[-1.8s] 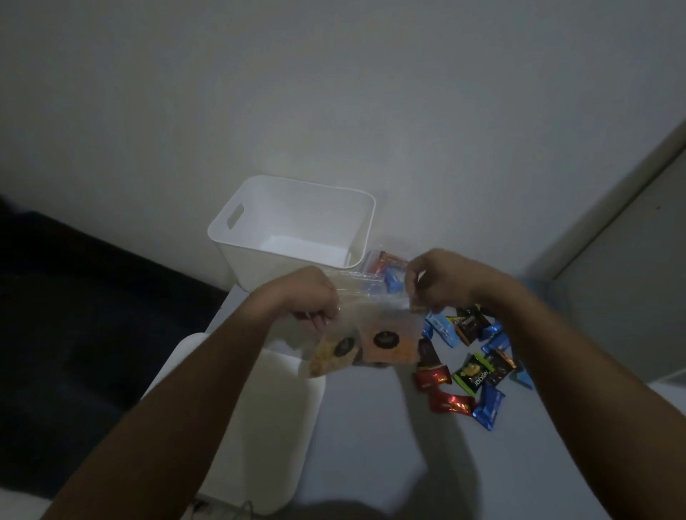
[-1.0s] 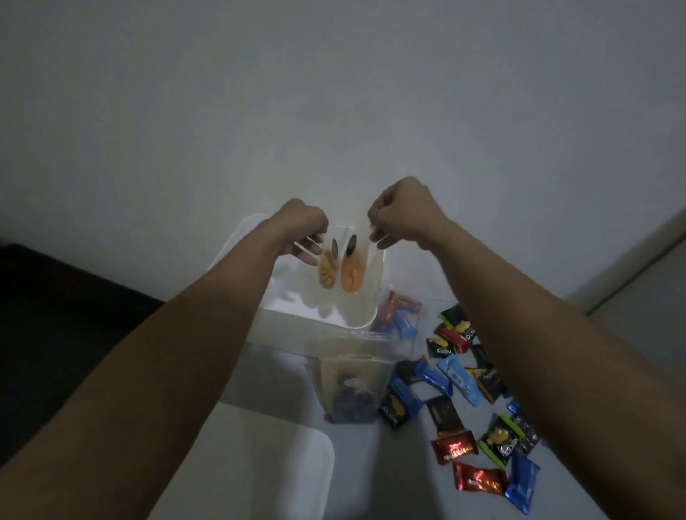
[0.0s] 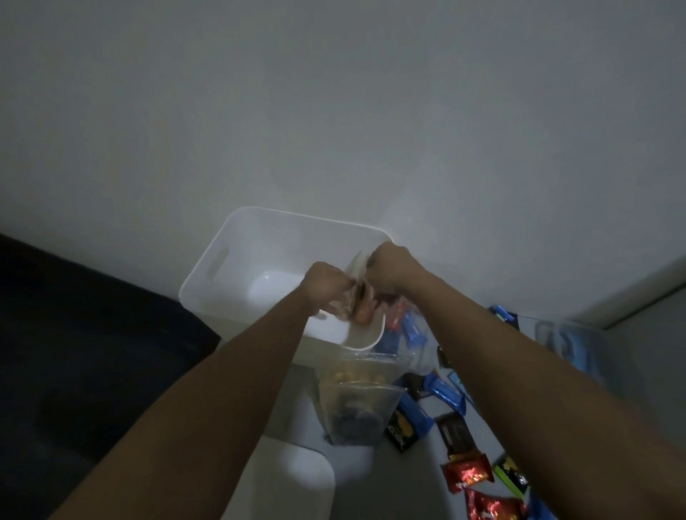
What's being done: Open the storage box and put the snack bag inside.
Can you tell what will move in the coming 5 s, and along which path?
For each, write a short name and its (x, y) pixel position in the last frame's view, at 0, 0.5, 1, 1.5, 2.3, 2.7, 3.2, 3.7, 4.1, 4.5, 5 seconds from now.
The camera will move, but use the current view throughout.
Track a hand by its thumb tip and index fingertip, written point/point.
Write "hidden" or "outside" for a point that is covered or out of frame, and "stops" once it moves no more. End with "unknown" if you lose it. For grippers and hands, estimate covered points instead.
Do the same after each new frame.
clear pouch of orange snacks: (364, 301) (371, 314) (371, 314) hidden hidden hidden hidden hidden hidden hidden hidden
clear pouch of dark snacks: (357, 413) (357, 413) (342, 441) (319, 377) (322, 313) (331, 321) (331, 322) (337, 325) stops
clear pouch of yellow chips: (358, 374) (358, 374) (372, 393) (386, 315) (344, 322) (351, 329) (357, 320) (361, 321) (366, 316) stops
left hand: (354, 286)/(351, 291) (351, 329)/(344, 343) (346, 425)/(345, 429) (303, 294)/(302, 300) (316, 284)/(316, 285) (323, 313)/(322, 315) (328, 303)/(324, 316) (344, 322)/(343, 322) (368, 273)/(358, 281) (472, 313)/(463, 303) (544, 384)/(530, 379)
right hand: (375, 274)/(373, 284) (412, 349)/(412, 344) (397, 375)/(395, 370) (453, 256)/(447, 260) (353, 309)/(370, 272) (348, 321)/(360, 282) (363, 307)/(379, 268) (362, 301)/(379, 283) (424, 309)/(434, 297) (524, 355)/(527, 358) (615, 401)/(628, 408)

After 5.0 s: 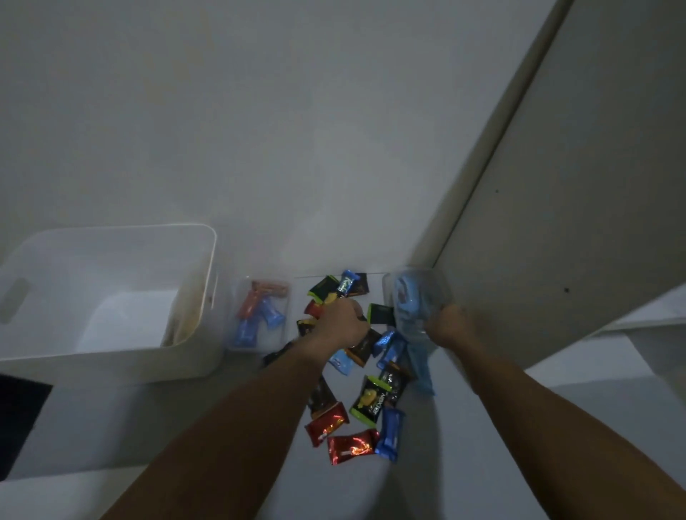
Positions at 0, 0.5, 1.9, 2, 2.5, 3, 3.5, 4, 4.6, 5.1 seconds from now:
clear tub of light blue packets: (416, 302) (413, 303) (260, 305) (265, 304) (297, 285) (263, 203) (93, 218) (101, 293) (119, 320) (102, 318)
clear tub of red and blue candies: (258, 314) (258, 314) (263, 338) (269, 338) (303, 324) (271, 252) (102, 267) (106, 328) (135, 339) (111, 342)
left hand: (366, 324)/(360, 324) (407, 322)/(403, 320) unknown
right hand: (424, 321)/(439, 323) (441, 323)/(449, 325) (275, 313)/(283, 321) (279, 313)/(285, 320) (313, 296)/(318, 299) (278, 211)/(288, 217) (81, 223)/(117, 227) (93, 300)/(119, 295) (115, 332)/(123, 327) (83, 330)/(110, 328)

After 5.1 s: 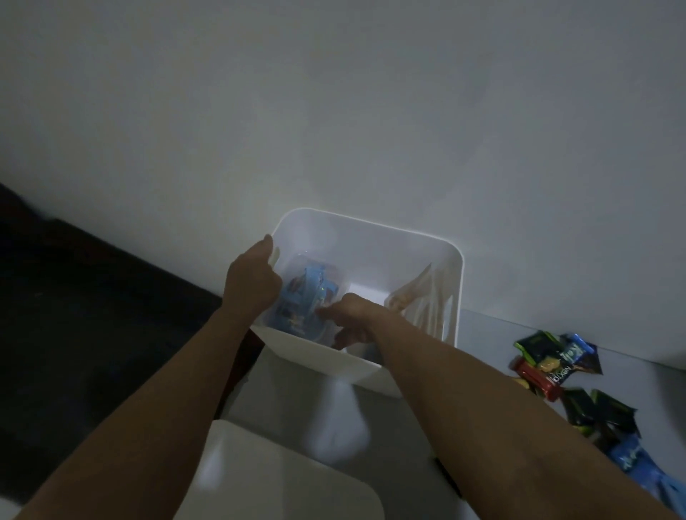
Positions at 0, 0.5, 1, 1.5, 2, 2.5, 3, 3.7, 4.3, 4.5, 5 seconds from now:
clear tub of red and blue candies: (310, 322) (321, 310) (332, 298) stops
handful of blue and black candy packets: (465, 457) (465, 457) (465, 457) (476, 458) (488, 459) (487, 474) (515, 420) (342, 294) (363, 330) stops
handful of green, black and blue candy packets: outside outside outside (601, 518) (603, 510) (604, 495) (625, 431) (405, 268) (383, 323) stops
left hand: (265, 273)/(265, 238) (356, 272)/(345, 247) (547, 354)/(546, 327) outside/(496, 426) (547, 505)/(509, 436) (516, 495)/(503, 459) (550, 436)/(532, 430) (362, 285)/(343, 290) (387, 264)/(361, 272) (498, 308)/(480, 291) outside/(547, 472)
right hand: (315, 314)/(327, 315) (407, 270)/(413, 277) (620, 369)/(610, 372) outside/(662, 481) (608, 517)/(639, 481) (606, 512)/(623, 483) (618, 455)/(637, 441) (392, 277)/(414, 268) (459, 248)/(463, 268) (541, 302)/(542, 317) outside/(653, 500)

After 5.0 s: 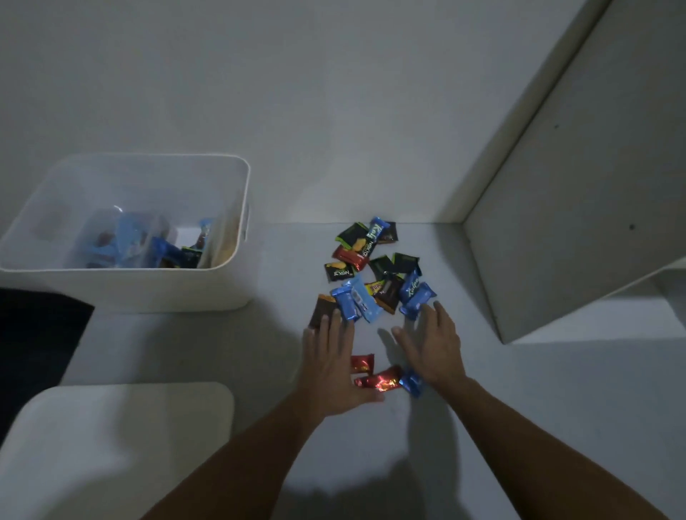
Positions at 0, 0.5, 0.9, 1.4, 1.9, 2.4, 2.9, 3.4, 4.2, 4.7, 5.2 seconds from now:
handful of red and blue candy packets: (369, 373) (361, 337) (358, 321) (347, 287) (233, 188) (142, 217) (156, 237) (170, 256) hidden hidden hidden
handful of blue and brown candy packets: (408, 294) (408, 295) (402, 299) (409, 272) (295, 169) (202, 185) (191, 242) stops
handful of blue, black and red-yellow candy packets: (383, 238) (383, 238) (383, 238) (383, 238) (383, 238) (383, 238) (383, 238) (383, 238) (384, 245) (383, 252) (398, 260)
left hand: (387, 392)/(350, 316) (376, 354)/(344, 303) (357, 335)/(348, 317) (355, 296)/(343, 281) (233, 207)/(224, 173) (154, 231)/(144, 230) (179, 179)/(166, 173) (357, 274)/(338, 242) (390, 302)/(356, 251) (354, 266)/(342, 252) (344, 271)/(339, 265)
right hand: (394, 327)/(421, 308) (382, 316)/(405, 275) (393, 307)/(400, 296) (397, 277)/(401, 271) (277, 163)/(278, 157) (155, 164)/(174, 169) (241, 122)/(246, 152) (390, 226)/(396, 238) (368, 276)/(379, 225) (375, 257)/(377, 242) (389, 265)/(397, 250)

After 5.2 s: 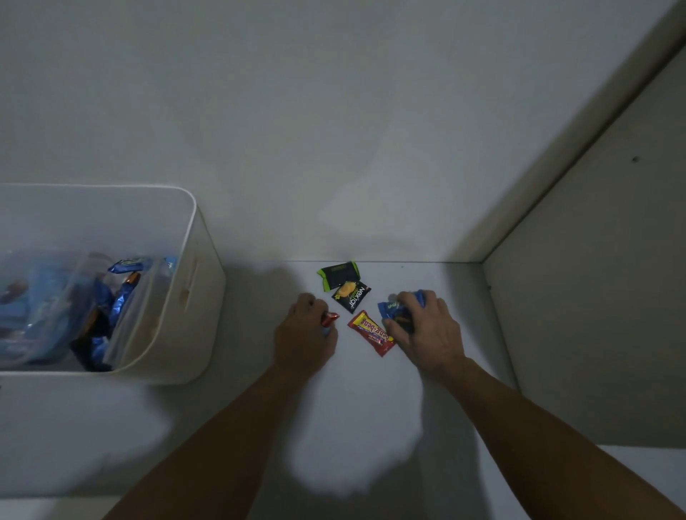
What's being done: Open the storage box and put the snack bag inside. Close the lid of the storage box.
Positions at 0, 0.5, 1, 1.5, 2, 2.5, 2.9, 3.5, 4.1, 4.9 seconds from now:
white plastic lid: (54, 510) (54, 510) (54, 510) (54, 510) (54, 510) (54, 510) (54, 510) (54, 510) outside outside
handful of black, red and light blue candy packets: (325, 319) (347, 285) (341, 291) (305, 251) outside outside outside stops
handful of blue, black and red-yellow candy packets: (399, 311) (383, 320) (393, 315) (375, 240) (140, 178) (124, 272) (119, 285) stops
left hand: (329, 328)/(322, 319) (370, 296)/(343, 265) (343, 307)/(336, 292) (313, 261)/(306, 246) (38, 252)/(14, 227) (3, 255)/(15, 271) outside outside outside outside
right hand: (387, 321)/(398, 300) (358, 334)/(390, 303) (387, 331)/(393, 306) (372, 257)/(373, 232) (105, 208)/(116, 187) outside/(90, 236) (20, 197)/(66, 237) outside/(2, 447) outside outside

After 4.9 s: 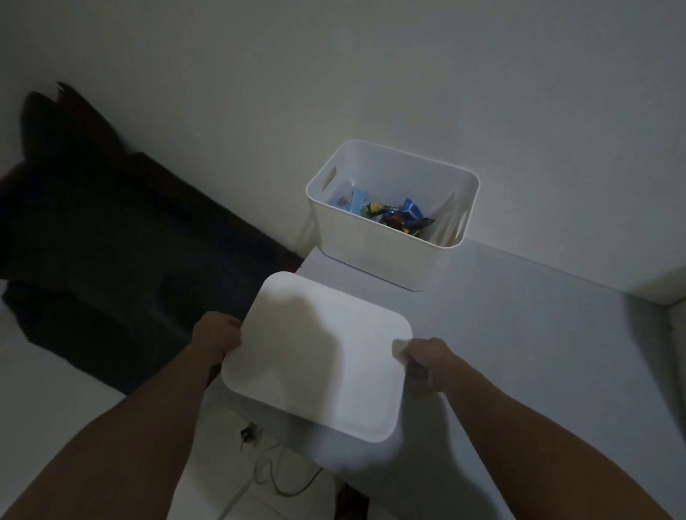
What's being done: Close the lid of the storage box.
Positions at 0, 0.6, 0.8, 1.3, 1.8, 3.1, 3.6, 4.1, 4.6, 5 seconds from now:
white plastic lid: (317, 355) (327, 318) (321, 283) (383, 193) (401, 177) (397, 185) (402, 188) (400, 194) (398, 199) (395, 201)
left hand: (232, 338)/(239, 331) (253, 289)/(244, 300) (244, 256)/(236, 267) (304, 179)/(290, 169) (326, 168)/(321, 160) (322, 172)/(322, 168) (333, 169)/(320, 159) (334, 180)/(320, 179) (369, 161)/(361, 142) (366, 171)/(361, 158)
right hand: (402, 360)/(403, 363) (403, 320)/(412, 327) (401, 295)/(407, 289) (457, 216)/(467, 215) (471, 204)/(472, 203) (468, 203)/(477, 197) (463, 218)/(480, 195) (460, 221)/(480, 206) (442, 191)/(465, 181) (426, 184)/(438, 165)

